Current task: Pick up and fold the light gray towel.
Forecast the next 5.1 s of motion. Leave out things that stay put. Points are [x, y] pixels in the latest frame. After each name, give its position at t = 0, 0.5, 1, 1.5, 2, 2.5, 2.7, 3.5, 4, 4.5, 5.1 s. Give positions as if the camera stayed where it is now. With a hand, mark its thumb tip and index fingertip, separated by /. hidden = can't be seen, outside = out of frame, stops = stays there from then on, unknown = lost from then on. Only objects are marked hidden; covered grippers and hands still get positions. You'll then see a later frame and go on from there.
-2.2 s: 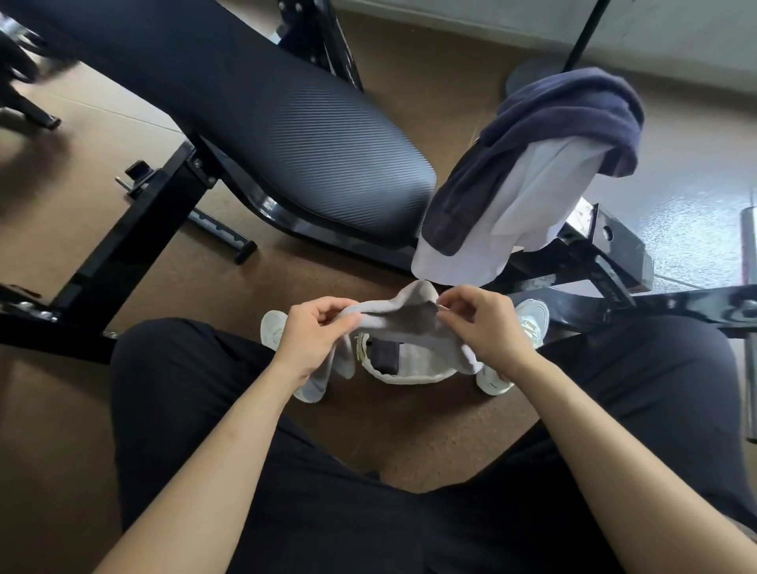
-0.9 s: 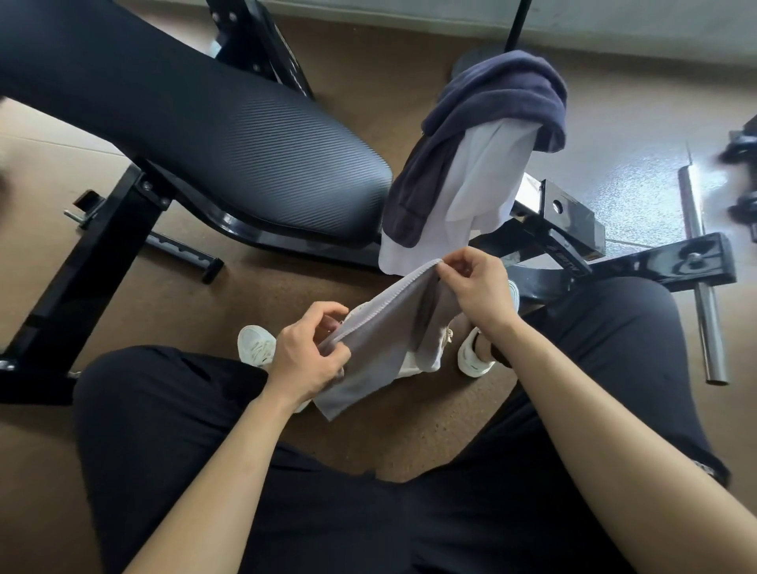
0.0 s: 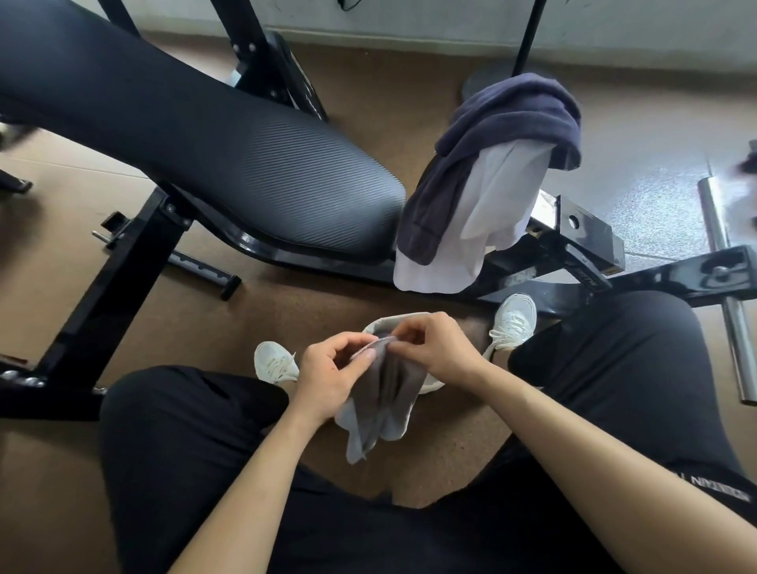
light gray towel: [382, 393] [387, 342] [373, 386] [399, 369] [356, 374] [342, 343] [364, 350] [381, 323] [377, 337] [390, 342] [396, 327]
left hand: [369, 352]/[376, 341] [363, 334]/[367, 320] [368, 341]/[377, 327] [385, 350]/[390, 333] [341, 337]/[350, 329] [277, 312]/[284, 306] [275, 314]/[282, 306] [281, 318]/[288, 310] [284, 318]/[292, 309] [297, 325]/[303, 320] [351, 334]/[352, 329]
right hand: [389, 344]/[391, 344] [410, 338]/[387, 325] [386, 340]/[385, 335] [387, 335]/[385, 335] [379, 365]/[383, 364] [426, 357]/[433, 352] [449, 341]/[451, 341] [460, 291]/[465, 296] [465, 288]/[470, 289] [467, 288]/[472, 290] [435, 303]/[435, 305]

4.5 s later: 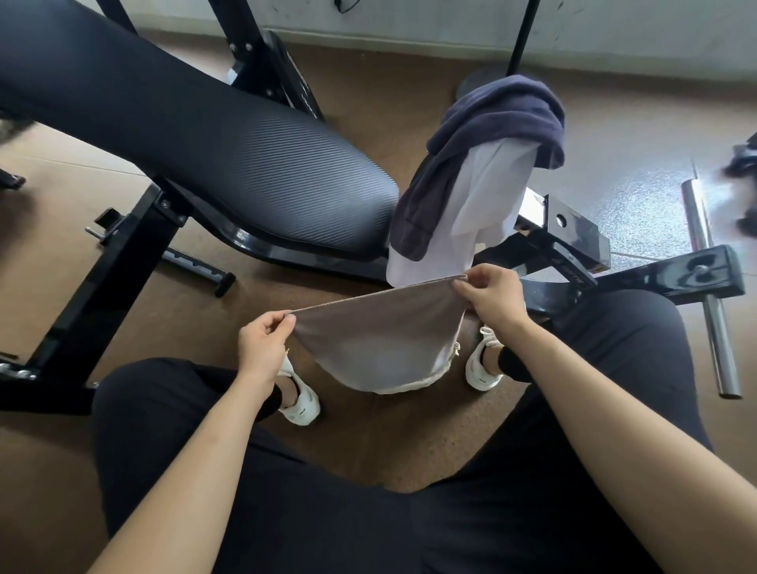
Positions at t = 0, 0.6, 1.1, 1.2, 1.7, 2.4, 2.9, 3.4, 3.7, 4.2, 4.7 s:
light gray towel: [381, 335] [386, 319] [385, 366] [382, 363] [395, 359] [386, 349] [369, 339] [387, 364] [390, 373] [411, 323] [413, 303]
left hand: [290, 318]/[296, 313] [342, 326]/[344, 321] [373, 337]/[374, 327] [374, 337]/[375, 326] [363, 336]/[383, 321] [348, 346]/[349, 337] [359, 332]/[359, 319] [364, 330]/[371, 322] [374, 329]/[379, 325] [369, 371]/[363, 371] [329, 311]/[331, 315]
right hand: [456, 282]/[461, 284] [425, 296]/[425, 298] [386, 330]/[381, 324] [384, 331]/[379, 324] [389, 327]/[387, 316] [416, 315]/[410, 310] [380, 338]/[375, 310] [386, 335]/[369, 319] [403, 355]/[374, 336] [451, 292]/[435, 250] [510, 281]/[497, 235]

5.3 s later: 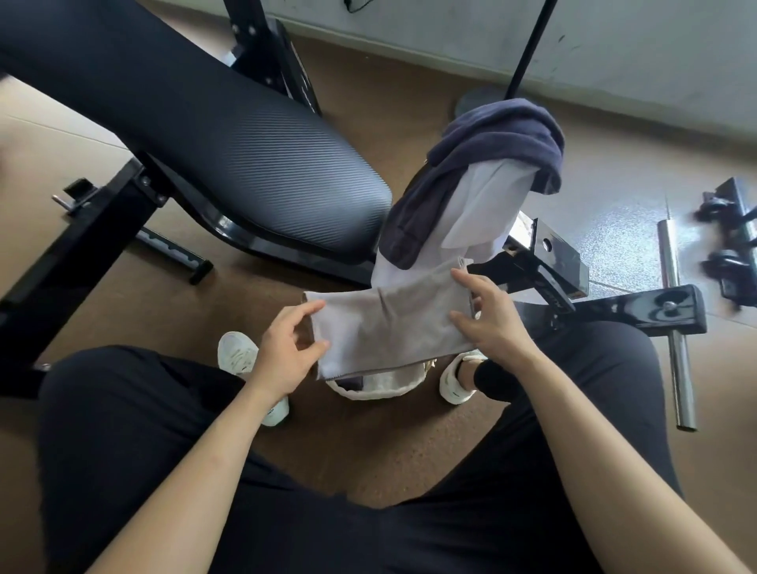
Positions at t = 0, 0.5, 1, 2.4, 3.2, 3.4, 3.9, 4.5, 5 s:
light gray towel: [390, 323] [368, 346] [368, 347] [376, 374] [362, 354] [352, 358] [364, 347] [367, 354] [363, 345]
left hand: [326, 341]/[325, 303] [361, 360]/[351, 302] [368, 361]/[353, 300] [353, 340]/[349, 333] [343, 332]/[325, 305] [339, 329]/[317, 309] [367, 360]/[356, 328] [357, 392]/[352, 311] [351, 377]/[353, 310]
right hand: [451, 315]/[453, 271] [386, 351]/[374, 302] [378, 355]/[369, 303] [415, 361]/[370, 329] [393, 360]/[378, 302] [379, 368]/[358, 315] [374, 357]/[379, 299] [384, 365]/[376, 305] [384, 355]/[381, 294]

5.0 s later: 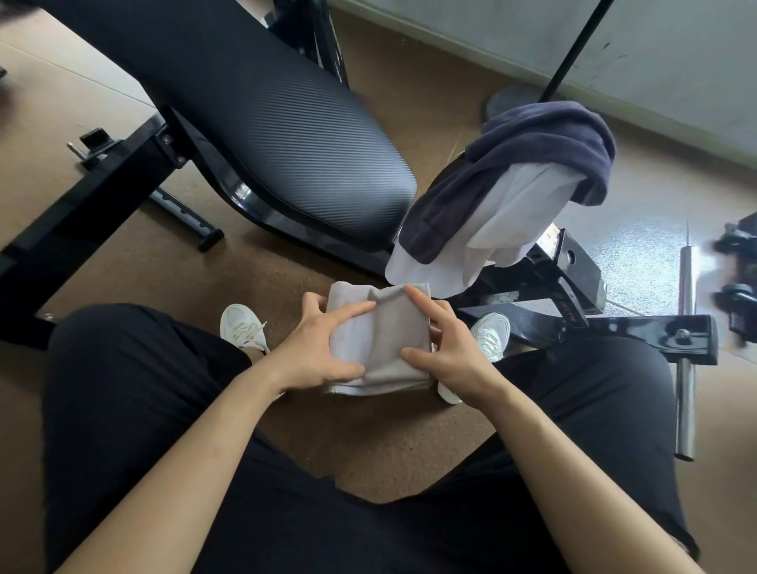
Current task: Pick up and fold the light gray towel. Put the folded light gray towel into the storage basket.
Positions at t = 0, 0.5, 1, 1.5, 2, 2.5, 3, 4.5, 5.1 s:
light gray towel: [380, 336] [384, 338] [394, 338] [394, 326] [388, 337] [380, 342] [375, 349] [378, 356] [378, 356]
dark purple towel: [516, 150] [516, 150] [516, 150] [516, 150] [516, 150] [516, 150] [516, 150] [516, 150] [542, 144]
left hand: [364, 367]/[373, 299] [375, 372]/[376, 294] [378, 352]/[387, 314] [393, 358]/[386, 298] [397, 357]/[377, 318] [353, 350]/[357, 329] [358, 360]/[363, 334] [367, 319]/[369, 322] [492, 182]/[481, 148]
right hand: [401, 349]/[405, 287] [404, 355]/[397, 292] [385, 342]/[395, 288] [401, 332]/[427, 281] [392, 357]/[389, 315] [392, 350]/[387, 324] [376, 368]/[385, 329] [418, 311]/[417, 316] [581, 175]/[618, 148]

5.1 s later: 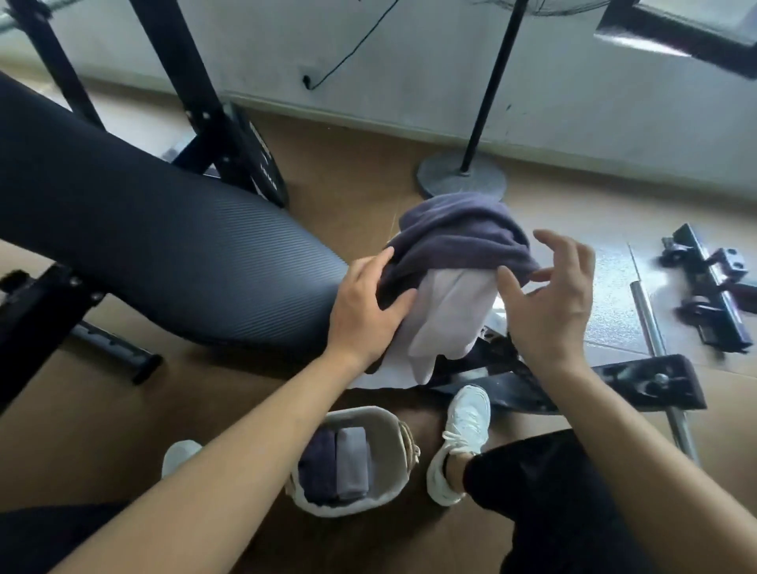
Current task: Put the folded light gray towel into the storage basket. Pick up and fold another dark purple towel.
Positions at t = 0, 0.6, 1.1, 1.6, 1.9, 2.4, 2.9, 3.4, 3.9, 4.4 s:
dark purple towel: [455, 240] [411, 223] [274, 348] [313, 453] [315, 479] [328, 495] [303, 476] [305, 471] [341, 432] [303, 491]
left hand: [412, 291]/[393, 255] [346, 209]/[353, 221] [216, 317]/[214, 323] [268, 420]/[273, 424] [290, 461]/[291, 444] [299, 461]/[296, 468] [249, 450]/[254, 472] [207, 421]/[202, 444] [190, 408]/[208, 395] [255, 446]/[256, 462]
right hand: [501, 272]/[529, 240] [502, 165]/[497, 159] [354, 285]/[353, 277] [336, 400]/[341, 395] [351, 451]/[354, 462] [363, 474]/[370, 467] [383, 446]/[374, 447] [363, 469]/[362, 460] [419, 380]/[419, 386] [375, 435]/[368, 416]

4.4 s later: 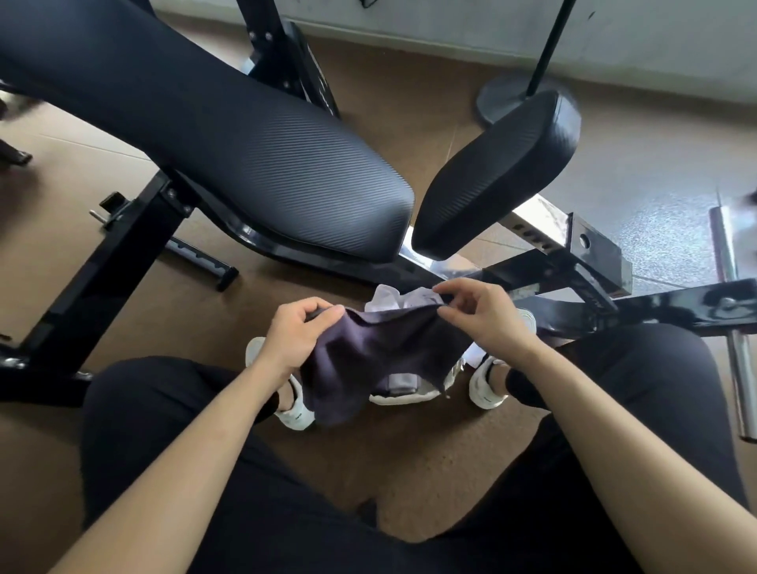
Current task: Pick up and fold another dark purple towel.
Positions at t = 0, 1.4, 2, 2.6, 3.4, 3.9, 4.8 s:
dark purple towel: [376, 349] [405, 316] [383, 340] [382, 369] [384, 357] [368, 344] [346, 346]
left hand: [338, 310]/[340, 320] [326, 306]/[330, 300] [362, 327]/[365, 303] [377, 324]/[384, 312] [386, 336]/[385, 315] [338, 305]/[342, 296] [263, 288]/[266, 281]
right hand: [439, 309]/[433, 294] [488, 270]/[484, 273] [431, 340]/[399, 313] [389, 326]/[398, 323] [386, 324]/[396, 325] [408, 352]/[413, 348] [435, 369]/[439, 364]

